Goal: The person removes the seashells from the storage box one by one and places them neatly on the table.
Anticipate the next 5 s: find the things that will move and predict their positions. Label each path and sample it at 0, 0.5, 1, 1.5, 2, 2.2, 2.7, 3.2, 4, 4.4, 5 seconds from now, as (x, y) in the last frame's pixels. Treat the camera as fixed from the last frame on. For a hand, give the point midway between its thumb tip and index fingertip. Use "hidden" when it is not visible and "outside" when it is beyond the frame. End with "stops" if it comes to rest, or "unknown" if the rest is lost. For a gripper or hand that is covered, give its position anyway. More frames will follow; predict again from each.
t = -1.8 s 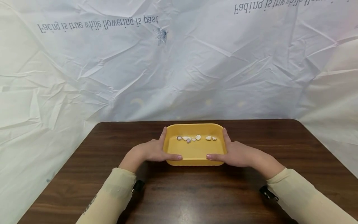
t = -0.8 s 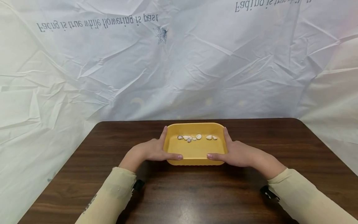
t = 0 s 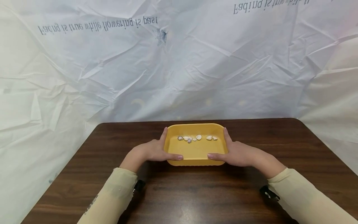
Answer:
white seashell: (209, 138) (209, 138) (209, 138) (209, 138) (209, 138) (206, 138) (194, 143) (195, 142) (194, 142) (195, 138) (195, 127)
right hand: (220, 142) (219, 131) (208, 131) (202, 139) (201, 148) (198, 148) (198, 140) (198, 140) (196, 144) (197, 140) (196, 131)

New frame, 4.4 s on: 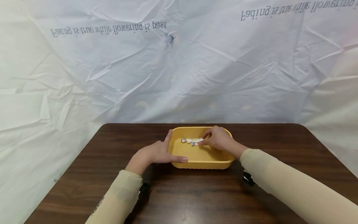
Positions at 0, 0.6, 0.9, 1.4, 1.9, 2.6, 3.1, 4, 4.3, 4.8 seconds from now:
white seashell: (200, 141) (200, 130) (192, 136) (176, 168) (175, 185) (175, 190) (174, 191) (169, 196) (170, 197) (169, 202)
right hand: (201, 143) (201, 134) (193, 140) (175, 172) (174, 191) (174, 197) (174, 198) (174, 199) (171, 202) (168, 207)

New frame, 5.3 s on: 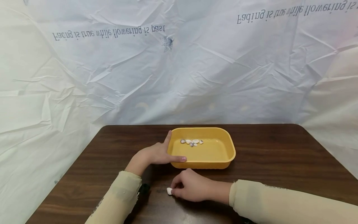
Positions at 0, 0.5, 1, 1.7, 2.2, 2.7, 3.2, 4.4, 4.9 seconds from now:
white seashell: (169, 191) (172, 189) (173, 190) (168, 183) (166, 184) (165, 184) (164, 178) stops
right hand: (172, 196) (173, 192) (172, 194) (168, 187) (166, 189) (164, 187) (163, 182) (191, 131) (192, 137)

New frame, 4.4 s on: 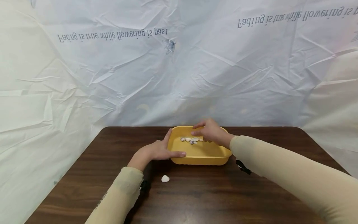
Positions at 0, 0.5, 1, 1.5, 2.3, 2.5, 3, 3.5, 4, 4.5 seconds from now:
white seashell: (195, 139) (195, 139) (195, 139) (194, 139) (194, 135) (193, 132) (191, 131) (188, 138) (188, 147) (186, 162)
right hand: (192, 132) (193, 138) (194, 141) (195, 141) (194, 138) (194, 134) (191, 133) (190, 141) (190, 151) (188, 167)

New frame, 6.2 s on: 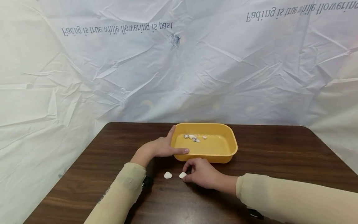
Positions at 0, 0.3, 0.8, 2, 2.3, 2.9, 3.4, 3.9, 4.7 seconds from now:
right hand: (184, 179) (183, 179) (182, 179) (190, 136) (192, 127) (193, 133) (196, 136) (195, 140) (194, 141)

